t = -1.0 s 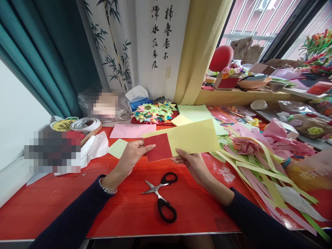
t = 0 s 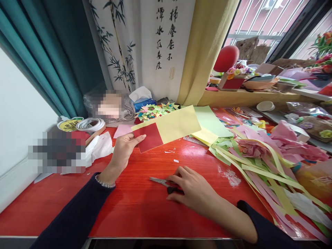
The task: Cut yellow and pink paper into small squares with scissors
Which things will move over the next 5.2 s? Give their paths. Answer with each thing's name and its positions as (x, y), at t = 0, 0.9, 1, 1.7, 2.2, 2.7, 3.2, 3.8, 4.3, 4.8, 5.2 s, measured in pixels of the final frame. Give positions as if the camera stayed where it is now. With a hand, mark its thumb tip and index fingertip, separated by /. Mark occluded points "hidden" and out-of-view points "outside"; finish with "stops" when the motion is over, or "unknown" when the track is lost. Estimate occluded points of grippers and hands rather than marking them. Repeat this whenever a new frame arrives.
black-handled scissors: (169, 185) (180, 164) (180, 164) (181, 164) (181, 164) (180, 162) (180, 161) (182, 160) stops
red paper square: (148, 138) (148, 137) (150, 138) (155, 142) (155, 142) (158, 146) (160, 149) (163, 151) (166, 154) stops
rectangular yellow paper sheets: (175, 124) (181, 119) (182, 120) (189, 124) (189, 124) (192, 130) (192, 133) (191, 137) (192, 138) (194, 141) (195, 142)
left hand: (146, 137)/(145, 135) (146, 135)/(145, 133) (147, 136)/(146, 134) (152, 141)/(151, 138) (152, 141)/(152, 138) (154, 143)/(154, 142) (157, 146)/(158, 147) (160, 150)/(160, 150) (163, 151)/(164, 151) (166, 154)/(166, 153) (165, 153)/(166, 151)
right hand: (169, 196)/(168, 180) (179, 174)/(172, 163) (180, 173)/(171, 161) (182, 170)/(169, 157) (179, 168)/(170, 160) (178, 165)/(171, 162) (177, 164)/(175, 168) (177, 161)/(182, 160) (180, 158)/(182, 159) (182, 157)/(183, 164) (180, 158)/(184, 164)

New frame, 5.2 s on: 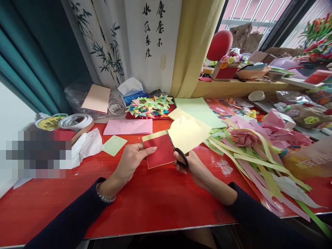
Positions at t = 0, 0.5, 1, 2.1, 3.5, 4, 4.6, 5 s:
black-handled scissors: (176, 151) (172, 156) (181, 154) (177, 159) stops
red paper square: (159, 151) (148, 151) (156, 173) (146, 140) (151, 145) (153, 147) (157, 151) (159, 153)
rectangular yellow paper sheets: (188, 134) (176, 144) stops
small yellow paper square: hidden (149, 136) (166, 156) (160, 131) (165, 136) (166, 138) hidden hidden
left hand: (157, 148)/(159, 146) (149, 148)/(150, 147) (160, 164)/(158, 166) (152, 144)/(154, 145) (157, 149)/(159, 152) (160, 151)/(162, 155) (163, 154)/(164, 162) (166, 157)/(167, 164)
right hand: (172, 152)/(177, 157) (174, 151)/(166, 159) (168, 163)/(174, 155) (166, 166)/(165, 163) (166, 162)/(169, 168) (165, 161)/(170, 169) (167, 159)/(176, 138) (167, 159)/(177, 138)

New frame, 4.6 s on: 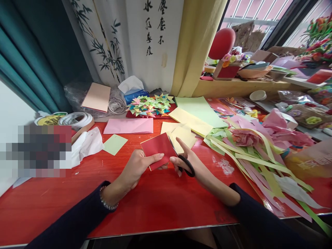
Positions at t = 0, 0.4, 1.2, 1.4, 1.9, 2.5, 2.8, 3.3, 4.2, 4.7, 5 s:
black-handled scissors: (179, 158) (180, 158) (183, 152) (182, 159) (156, 198) (158, 195) stops
red paper square: (158, 151) (160, 153) (152, 149) (137, 148) (136, 151) (135, 151) (136, 150) (138, 143) (146, 165) stops
small yellow paper square: hidden hidden hidden hidden hidden hidden hidden hidden (170, 128) (148, 147) (148, 153)
thin yellow paper strip: hidden hidden (160, 136) (160, 136) (160, 136) (156, 136) (185, 123) hidden hidden hidden hidden
left hand: (164, 153)/(166, 161) (167, 156)/(168, 163) (157, 154)/(154, 161) (139, 152)/(126, 155) (134, 154)/(130, 152) (135, 155)/(133, 150) (135, 154)/(132, 152) (140, 145)/(131, 144) (140, 148)/(134, 149) (116, 136)/(113, 138) (115, 138)/(115, 142)
right hand: (168, 159)/(177, 138) (168, 158)/(178, 137) (175, 150)/(182, 133) (171, 168)/(176, 136) (162, 195)/(159, 183) (160, 141)/(164, 141) (188, 124)/(195, 129) (213, 128)/(215, 130) (172, 132)/(167, 132) (153, 148)/(150, 151) (153, 153)/(151, 156)

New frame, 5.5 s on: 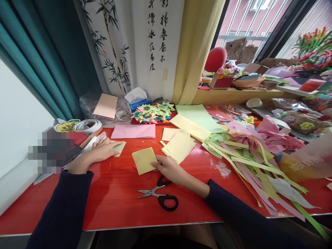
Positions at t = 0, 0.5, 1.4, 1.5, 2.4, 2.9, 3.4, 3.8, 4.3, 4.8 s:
rectangular yellow paper sheets: (178, 146) (178, 146) (181, 146) (181, 146) (186, 133) (184, 131) (182, 135) (182, 136) (181, 133) (180, 133)
small yellow paper square: (145, 160) (140, 146) (137, 147) stops
left hand: (120, 150)/(123, 142) (134, 142)/(136, 142) (172, 150)/(168, 143) (175, 153)/(170, 143) (172, 134)/(169, 134) (175, 130)/(171, 127) (170, 135)/(169, 130) (171, 135)/(170, 132) (170, 136)/(169, 132) (169, 137)/(167, 130)
right hand: (153, 163)/(154, 169) (159, 152)/(158, 153) (192, 137)/(194, 141) (190, 140)/(192, 141) (193, 138)/(192, 135) (188, 135)/(196, 129) (188, 133)/(192, 126) (192, 134)/(194, 127) (190, 134)/(191, 129) (188, 135)/(189, 127)

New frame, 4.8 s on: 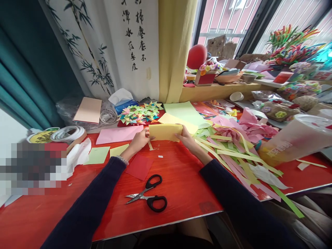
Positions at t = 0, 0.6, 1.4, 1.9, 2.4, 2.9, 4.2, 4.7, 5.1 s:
red paper square: (139, 166) (139, 166) (139, 166) (139, 167) (142, 146) (146, 149) stops
rectangular yellow paper sheets: (165, 133) (165, 132) (162, 131) (165, 138) (163, 143) stops
left hand: (156, 137)/(154, 130) (154, 135)/(154, 133) (146, 141)/(144, 139) (141, 163)/(139, 155) (144, 145)/(140, 140) (148, 146)/(144, 145) (147, 150)/(146, 151) (147, 149)/(148, 148) (148, 149)/(148, 147)
right hand: (175, 134)/(175, 125) (176, 132)/(176, 128) (173, 131)/(170, 127) (175, 140)/(172, 135) (171, 143)/(167, 140) (169, 145)/(167, 143) (170, 145)/(166, 142) stops

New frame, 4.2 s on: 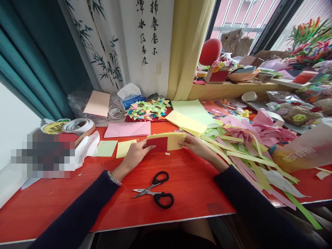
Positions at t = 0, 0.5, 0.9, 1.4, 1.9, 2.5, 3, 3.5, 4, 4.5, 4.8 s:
black-handled scissors: (155, 191) (155, 191) (155, 191) (155, 191) (155, 191) (155, 191) (155, 191) (161, 186) (156, 185) (149, 204) (149, 204)
red paper square: (157, 145) (157, 144) (158, 144) (158, 145) (158, 145) (158, 145) (152, 138) (143, 131) (147, 133) (153, 138) (155, 140)
rectangular yellow paper sheets: (172, 141) (172, 140) (172, 139) (173, 140) (172, 140) (172, 140) (167, 132) (159, 123) (163, 125) (170, 133) (172, 134)
left hand: (155, 146)/(154, 147) (156, 145)/(156, 144) (157, 145)/(156, 143) (157, 146)/(156, 145) (157, 146)/(156, 144) (157, 145)/(157, 141) (151, 139)/(150, 136) (142, 132)/(142, 128) (145, 133)/(145, 131) (152, 138)/(153, 136) (154, 140)/(155, 137)
right hand: (179, 143)/(175, 139) (180, 141)/(174, 137) (180, 141)/(174, 138) (180, 141)/(174, 138) (180, 142)/(174, 138) (180, 141)/(174, 137) (177, 146)/(177, 141) (169, 191)/(162, 179) (167, 174)/(157, 170) (171, 142)/(168, 144) (173, 143)/(170, 143)

